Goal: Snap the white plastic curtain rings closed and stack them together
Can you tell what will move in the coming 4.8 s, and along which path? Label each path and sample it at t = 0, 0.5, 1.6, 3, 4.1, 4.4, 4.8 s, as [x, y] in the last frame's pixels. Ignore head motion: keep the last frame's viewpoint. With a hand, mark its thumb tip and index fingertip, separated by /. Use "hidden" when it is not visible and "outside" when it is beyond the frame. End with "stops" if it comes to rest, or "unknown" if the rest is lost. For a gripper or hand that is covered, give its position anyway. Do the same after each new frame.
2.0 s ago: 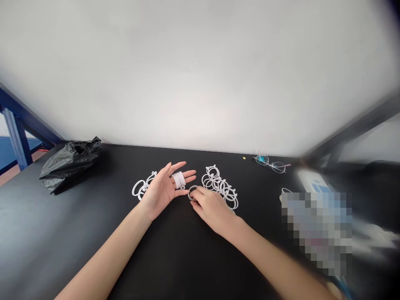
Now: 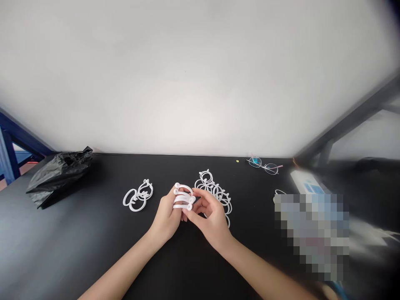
bunch of white curtain rings: [184, 197] [187, 201] [188, 208] [112, 221] [112, 209] stops
bunch of white curtain rings: hidden hidden hidden hidden hidden [185, 190] [172, 188]
left hand: [185, 203]/[191, 197] [187, 204]/[193, 188] [187, 213]/[201, 205] [109, 220]/[97, 224] [191, 200]/[185, 182] [190, 185]/[186, 179] [174, 177]/[174, 170]
right hand: [186, 211]/[186, 195] [193, 207]/[197, 182] [180, 224]/[183, 226] [218, 179]/[215, 179] [200, 184]/[200, 184] [203, 177]/[204, 171] [204, 174]/[203, 177]

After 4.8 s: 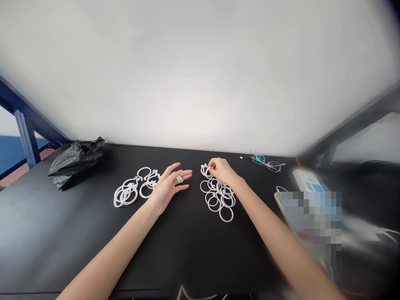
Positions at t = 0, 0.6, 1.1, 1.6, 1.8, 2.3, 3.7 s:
bunch of white curtain rings: [179, 179] [190, 186] [195, 189] [199, 190] [202, 196] [203, 199] [198, 201]
left hand: [182, 169]/[181, 163] [197, 180]/[197, 172] [196, 182]/[201, 175] [206, 200]/[203, 167] [207, 210]/[214, 178] [213, 221]/[226, 214] [206, 200]/[202, 206]
right hand: [209, 168]/[208, 170] [201, 185]/[204, 185] [209, 188]/[205, 185] [198, 200]/[198, 182] [199, 196]/[199, 200] [202, 189]/[194, 190] [196, 207]/[194, 207]

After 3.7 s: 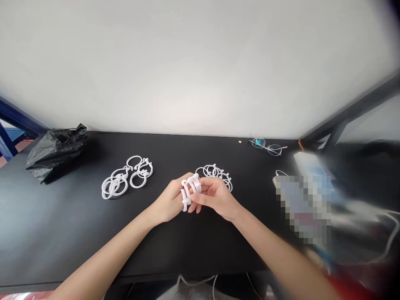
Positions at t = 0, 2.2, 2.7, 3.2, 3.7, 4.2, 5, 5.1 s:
bunch of white curtain rings: [191, 191] [129, 177] [129, 182] stops
bunch of white curtain rings: hidden hidden hidden hidden [207, 180] [197, 183] [193, 176] [192, 176]
left hand: [200, 189]/[196, 194] [125, 180]/[117, 184] [129, 177]/[129, 167] [144, 174]/[140, 164] [208, 187]/[203, 181] [189, 186]/[194, 182] [202, 181]/[196, 165] [201, 180]/[195, 164]
right hand: [188, 198]/[187, 196] [207, 174]/[199, 173] [227, 156]/[225, 158] [223, 183]/[223, 182] [219, 177]/[217, 176] [209, 179]/[207, 172] [202, 177]/[204, 171] [201, 177]/[205, 172]

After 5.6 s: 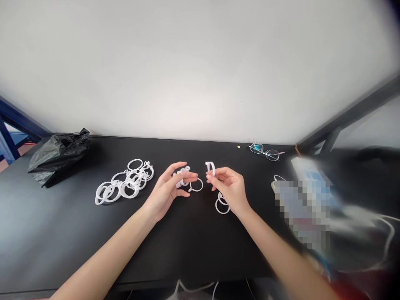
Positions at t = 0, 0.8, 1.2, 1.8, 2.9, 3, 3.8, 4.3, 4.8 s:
bunch of white curtain rings: [182, 177] [180, 176] [190, 185] [202, 192] [194, 198] [194, 198] [172, 184] [153, 185] [152, 186]
left hand: [189, 172]/[190, 165] [178, 164]/[188, 159] [204, 206]/[214, 211] [203, 201]/[188, 203] [199, 199]/[198, 201] [196, 197]/[194, 202] [168, 186]/[168, 192] [154, 184]/[152, 177] [206, 197]/[207, 194]
right hand: [206, 178]/[209, 177] [200, 194]/[198, 192] [206, 191]/[199, 187] [196, 197]/[206, 192] [201, 185]/[192, 208] [200, 185]/[192, 207] [209, 183]/[201, 175] [218, 173]/[218, 173] [222, 182]/[222, 184]

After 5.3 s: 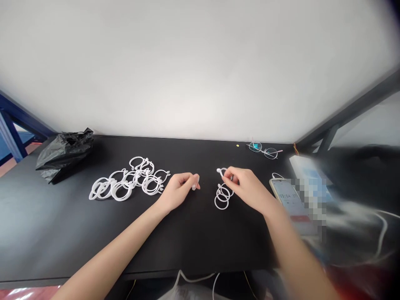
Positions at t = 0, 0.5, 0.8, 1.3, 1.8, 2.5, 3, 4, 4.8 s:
bunch of white curtain rings: [223, 191] [220, 192] [215, 186] [228, 182] [213, 190] [192, 172] [190, 176] [201, 192] [197, 194]
left hand: [199, 175]/[196, 190] [194, 174]/[193, 169] [193, 181]/[196, 173] [196, 186]/[203, 176] [189, 185]/[185, 193] [184, 162]/[195, 170] [199, 179]/[202, 178] [215, 205]/[216, 213] [206, 206]/[208, 227]
right hand: [224, 178]/[227, 186] [217, 198]/[217, 201] [215, 191]/[215, 199] [226, 187]/[230, 193] [212, 199]/[213, 203] [195, 185]/[195, 179] [201, 184]/[197, 177] [201, 176]/[190, 184] [207, 207]/[195, 192]

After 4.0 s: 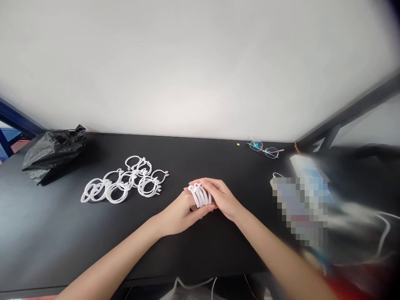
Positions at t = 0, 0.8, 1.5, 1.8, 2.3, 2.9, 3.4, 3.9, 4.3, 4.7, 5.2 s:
bunch of white curtain rings: [200, 195] [196, 198] [198, 192] [197, 196] [193, 196] [190, 192] [192, 190] [184, 189] [181, 186] [188, 186] hidden
pile of white curtain rings: [126, 181] [126, 181] [126, 181] [126, 181] [126, 181] [126, 181] [126, 181] [126, 181] [137, 178] [173, 189] [182, 193]
left hand: [215, 208]/[216, 216] [206, 212]/[208, 233] [198, 191]/[202, 186] [197, 195]/[204, 193] [197, 194]/[192, 196] [193, 192]/[200, 188] [199, 188]/[200, 183] [124, 180]/[122, 171] [128, 171]/[127, 153] [186, 182]/[184, 167] [178, 168]/[180, 163]
right hand: [200, 178]/[189, 185] [207, 212]/[194, 195] [192, 207]/[195, 197] [190, 194]/[190, 200] [195, 185]/[188, 203] [196, 194]/[197, 212] [199, 190]/[197, 205] [190, 193]/[188, 184] [181, 205]/[188, 170] [177, 202]/[185, 169] [197, 182]/[196, 170]

